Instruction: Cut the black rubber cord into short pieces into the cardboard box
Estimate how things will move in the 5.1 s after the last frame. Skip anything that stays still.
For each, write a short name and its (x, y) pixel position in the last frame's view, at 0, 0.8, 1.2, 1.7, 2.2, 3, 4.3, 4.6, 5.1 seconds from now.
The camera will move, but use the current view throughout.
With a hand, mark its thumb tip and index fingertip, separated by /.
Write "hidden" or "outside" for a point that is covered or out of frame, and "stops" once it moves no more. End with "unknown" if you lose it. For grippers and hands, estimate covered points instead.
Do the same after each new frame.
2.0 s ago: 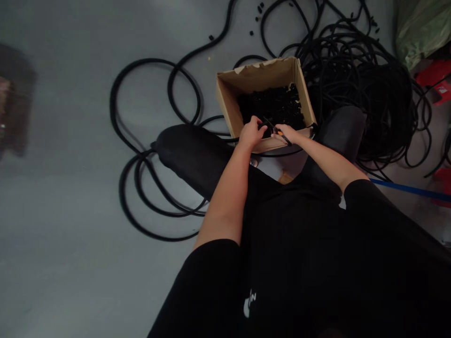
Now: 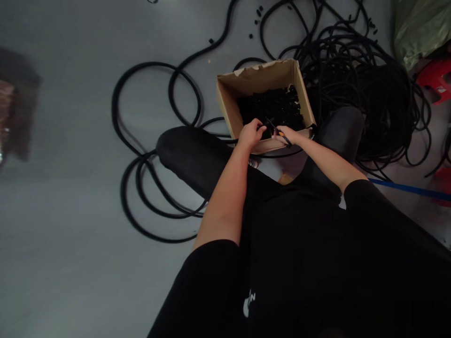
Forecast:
left hand: (267, 127)/(266, 125) (262, 127)/(264, 131) (265, 128)/(267, 130) (266, 130)/(266, 127) (268, 132)/(269, 129) (265, 128)/(267, 129) (266, 130)/(266, 127) (267, 130)/(267, 131) (266, 129)/(268, 134)

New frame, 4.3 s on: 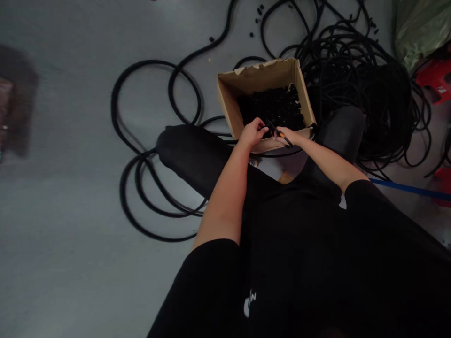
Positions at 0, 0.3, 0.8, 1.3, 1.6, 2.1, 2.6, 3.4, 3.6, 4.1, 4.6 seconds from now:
left hand: (266, 129)/(266, 127) (267, 130)/(267, 130) (266, 128)/(268, 134) (263, 126)/(266, 128) (264, 126)/(266, 124) (267, 127)/(267, 122) (266, 129)/(265, 118) (263, 124)/(267, 127) (267, 127)/(269, 132) (269, 130)/(269, 137) (265, 127)/(264, 122)

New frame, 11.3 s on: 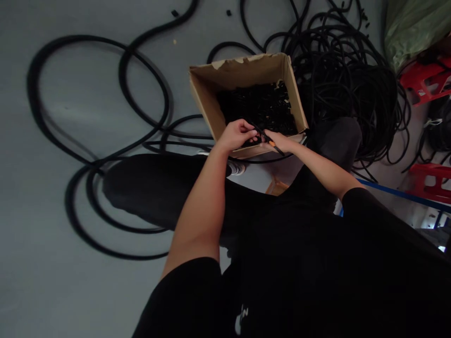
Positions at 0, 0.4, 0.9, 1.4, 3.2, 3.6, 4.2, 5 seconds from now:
left hand: (265, 133)/(251, 129) (259, 136)/(251, 131) (256, 135)/(251, 136) (252, 129)/(245, 125) (251, 135)/(250, 132) (256, 138)/(255, 141) (255, 139)/(252, 136) unknown

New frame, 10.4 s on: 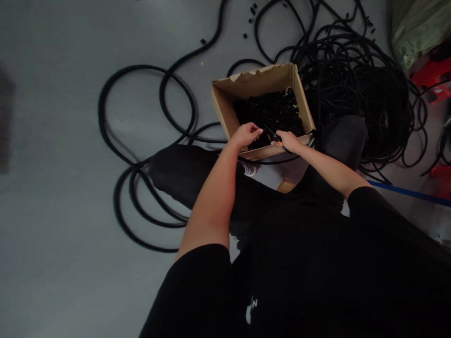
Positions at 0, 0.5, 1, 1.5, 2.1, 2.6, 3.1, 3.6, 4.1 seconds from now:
right hand: (272, 144)/(275, 142) (270, 147)/(272, 145) (264, 140)/(272, 140) (272, 144)/(275, 141) (273, 145)/(277, 143) (269, 148)/(271, 146) (270, 146)/(273, 142) (272, 143)/(276, 141) (272, 151)/(272, 146)

